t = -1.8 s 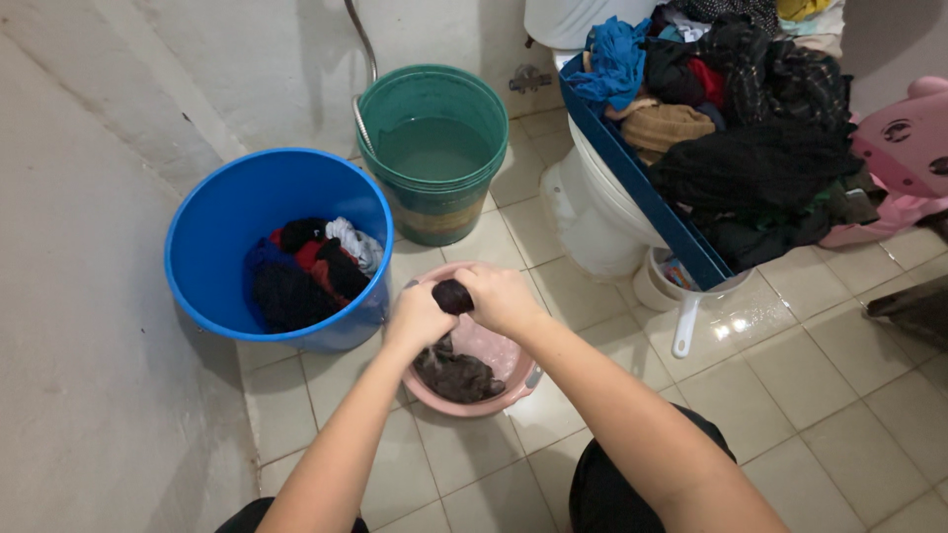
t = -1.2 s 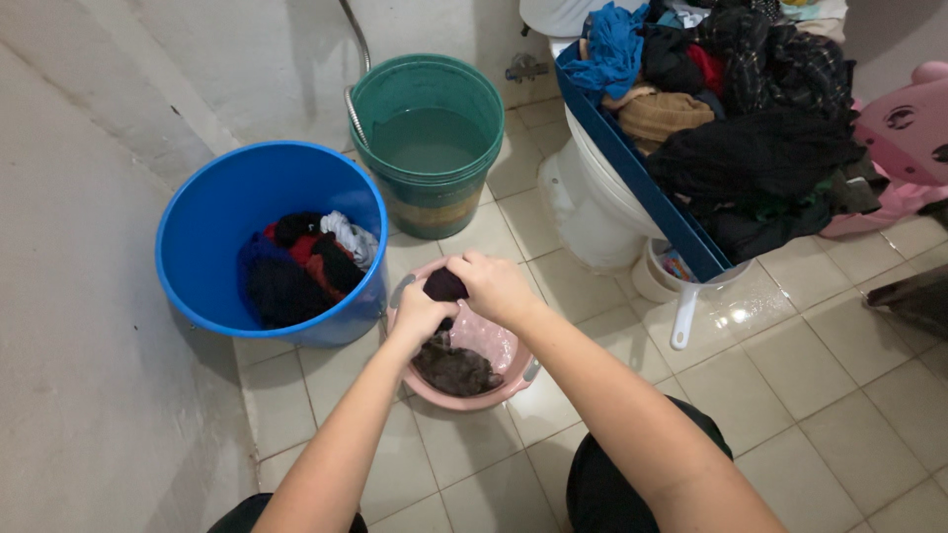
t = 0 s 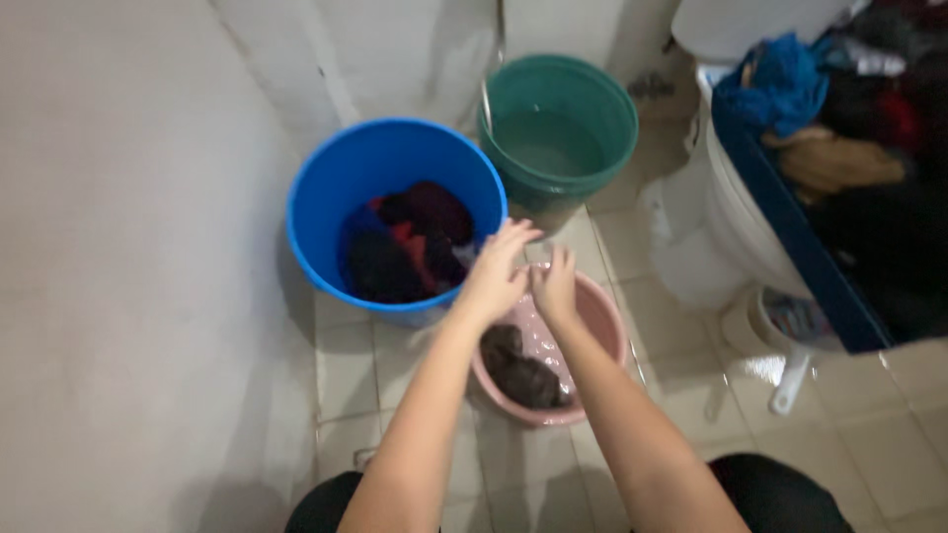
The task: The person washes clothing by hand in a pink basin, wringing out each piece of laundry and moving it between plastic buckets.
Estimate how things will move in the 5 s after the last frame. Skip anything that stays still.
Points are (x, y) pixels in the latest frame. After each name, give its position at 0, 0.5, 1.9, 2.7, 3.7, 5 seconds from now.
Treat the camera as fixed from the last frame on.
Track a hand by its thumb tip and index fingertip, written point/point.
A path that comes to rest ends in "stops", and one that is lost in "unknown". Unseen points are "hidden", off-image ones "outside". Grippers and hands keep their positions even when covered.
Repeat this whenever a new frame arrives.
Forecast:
gray-brown garment: (520, 370) (516, 380) (622, 275) (597, 273) (607, 273) (604, 302)
left hand: (518, 271)/(533, 233) (527, 312)/(544, 285) (548, 281)/(550, 268) (533, 258)/(550, 223) (574, 296)/(554, 236) (556, 330)/(563, 248)
right hand: (535, 268)/(549, 245) (520, 389)/(532, 375) (732, 223)/(734, 206) (584, 275)/(586, 242) (657, 281)/(619, 226) (602, 254)/(611, 253)

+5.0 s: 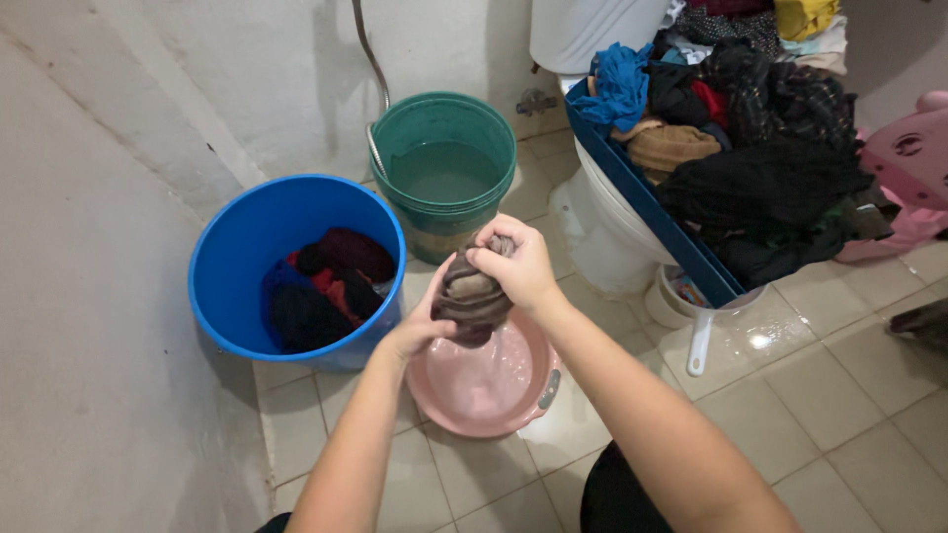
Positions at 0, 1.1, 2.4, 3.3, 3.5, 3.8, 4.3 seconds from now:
gray-brown garment: (472, 296) (476, 279) (500, 271) (501, 308) (500, 308) (516, 305) (495, 336)
left hand: (456, 331)/(458, 256) (437, 257)/(443, 258) (484, 322)/(445, 243) (501, 365)/(510, 306) (513, 362)/(503, 290) (483, 328)/(492, 281) (465, 333)/(478, 298)
right hand: (473, 255)/(482, 252) (489, 245)/(493, 236) (524, 224)/(508, 228) (491, 273)/(482, 267) (488, 276)/(482, 270) (544, 222)/(503, 243) (507, 385)/(490, 291)

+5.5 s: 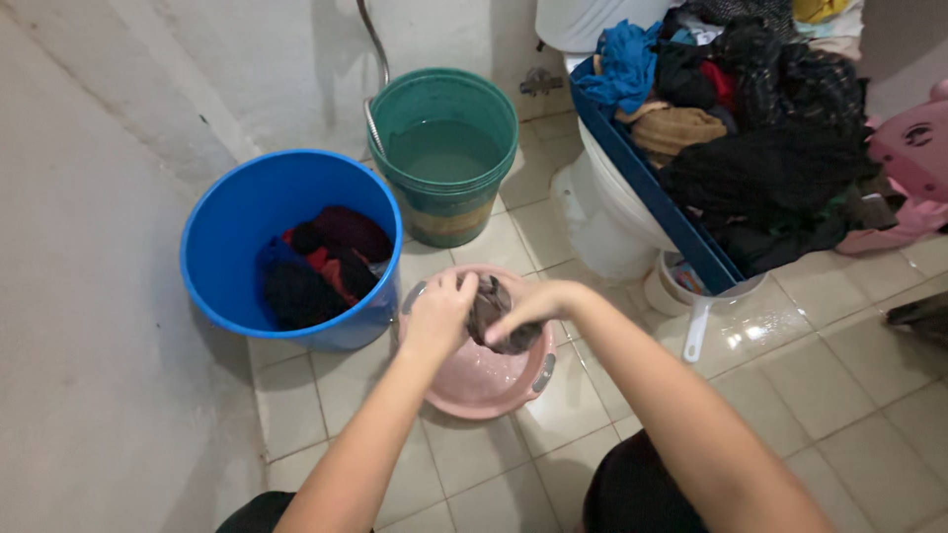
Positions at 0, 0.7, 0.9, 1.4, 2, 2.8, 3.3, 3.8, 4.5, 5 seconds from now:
gray-brown garment: (499, 314) (458, 301) (453, 300) (414, 220) (366, 280) hidden hidden hidden hidden hidden
black garment: (764, 170) (764, 170) (764, 170) (764, 170) (764, 170) (764, 170) (743, 157) (510, 270) (465, 262) (473, 239)
left hand: (459, 317)/(471, 277) (439, 305)/(435, 282) (438, 310)/(431, 289) (420, 269)/(397, 235) (358, 266)/(324, 242) (674, 214)/(682, 167) (657, 243)/(645, 150) (462, 266)/(463, 239) (444, 258)/(448, 234) (466, 287)/(406, 207)
right hand: (493, 341)/(476, 284) (462, 328)/(456, 277) (460, 328)/(450, 278) (452, 213)/(447, 173) (412, 252)/(401, 225) (715, 210)/(762, 138) (770, 166)/(786, 136) (533, 234)/(540, 223) (463, 318)/(464, 246) (497, 241)/(497, 215)

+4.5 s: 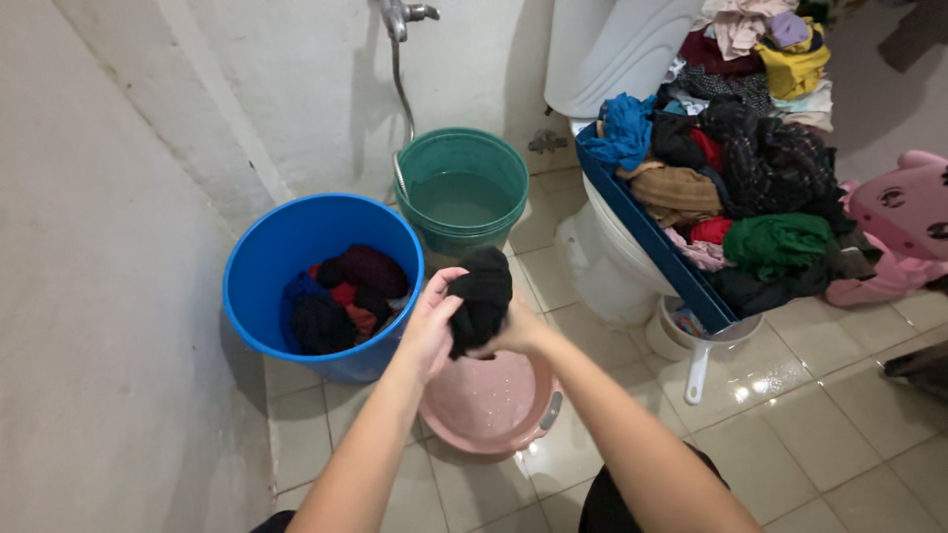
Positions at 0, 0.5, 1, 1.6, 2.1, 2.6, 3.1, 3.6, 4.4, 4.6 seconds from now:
black garment: (480, 301) (487, 280) (479, 300) (493, 331) (488, 330) (499, 307) (490, 306) (488, 327) (453, 303) (381, 253)
left hand: (462, 295)/(466, 274) (481, 323)/(432, 248) (489, 350)/(443, 251) (478, 333)/(494, 293) (484, 338)/(485, 308) (501, 326)/(485, 271) (483, 331)/(473, 259) (476, 346)/(492, 294) (433, 310)/(431, 260) (359, 286)/(345, 239)
right hand: (476, 354)/(479, 287) (510, 283)/(511, 259) (485, 290)/(487, 268) (505, 367)/(479, 344) (485, 344)/(483, 329) (513, 342)/(494, 289) (495, 341)/(476, 319) (495, 363)/(484, 312) (455, 325)/(453, 272) (394, 285)/(397, 219)

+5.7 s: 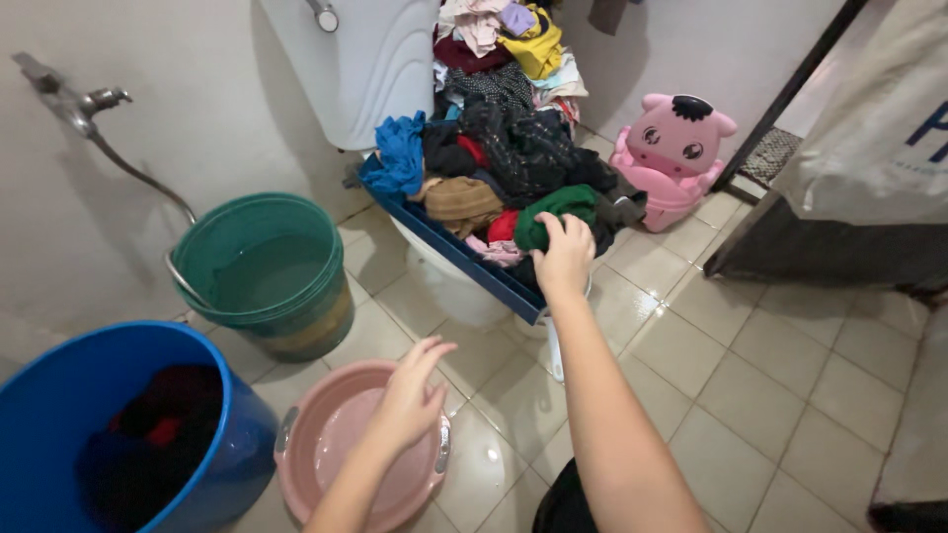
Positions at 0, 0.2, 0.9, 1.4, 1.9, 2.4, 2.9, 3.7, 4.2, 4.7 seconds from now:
green garment: (555, 215) (566, 211) (241, 423) (224, 433) (250, 434) (249, 427) (239, 497) (300, 372) (247, 415) (293, 397)
left hand: (442, 387)/(450, 346) (420, 408)/(427, 365) (191, 425)/(260, 388) (248, 397)/(280, 377) (221, 407)/(226, 388) (137, 421)/(161, 380) (191, 428)/(186, 384) (296, 400)/(296, 383) (245, 430)/(234, 383) (270, 470)/(212, 393)
right hand: (534, 254)/(541, 219) (551, 236)/(562, 214) (342, 375)/(332, 349) (261, 463)/(246, 375) (308, 417)/(291, 359) (362, 286)/(359, 275) (300, 450)/(301, 414) (343, 306)/(340, 272) (327, 446)/(297, 324) (332, 390)/(299, 346)

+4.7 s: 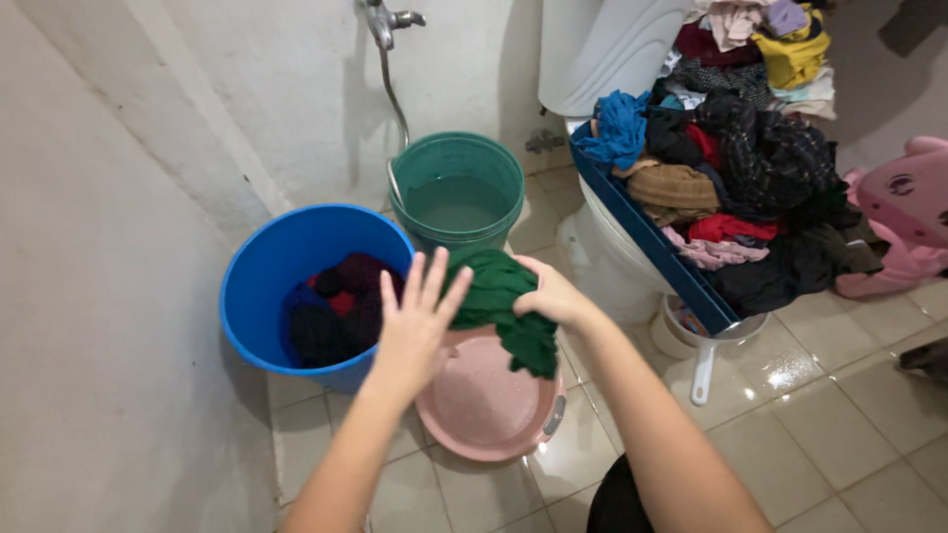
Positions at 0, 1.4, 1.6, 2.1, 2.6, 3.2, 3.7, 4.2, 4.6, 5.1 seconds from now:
green garment: (496, 299) (490, 301) (499, 308) (492, 309) (498, 314) (499, 341) (493, 312) (490, 304) (489, 319) (503, 329)
left hand: (458, 349)/(461, 267) (461, 336)/(459, 307) (465, 336)/(472, 314) (485, 343)/(462, 293) (492, 343)/(484, 309) (485, 395)/(504, 323) (494, 366)/(491, 337) (466, 334)/(468, 302) (482, 361)/(484, 297) (497, 378)/(502, 332)
right hand: (516, 309)/(496, 263) (536, 322)/(505, 272) (528, 271)/(498, 260) (505, 273)/(506, 274) (494, 296)/(486, 275) (510, 304)/(505, 298) (492, 281)/(492, 256) (472, 292)/(481, 280) (477, 315)/(476, 300) (494, 318)/(487, 309)

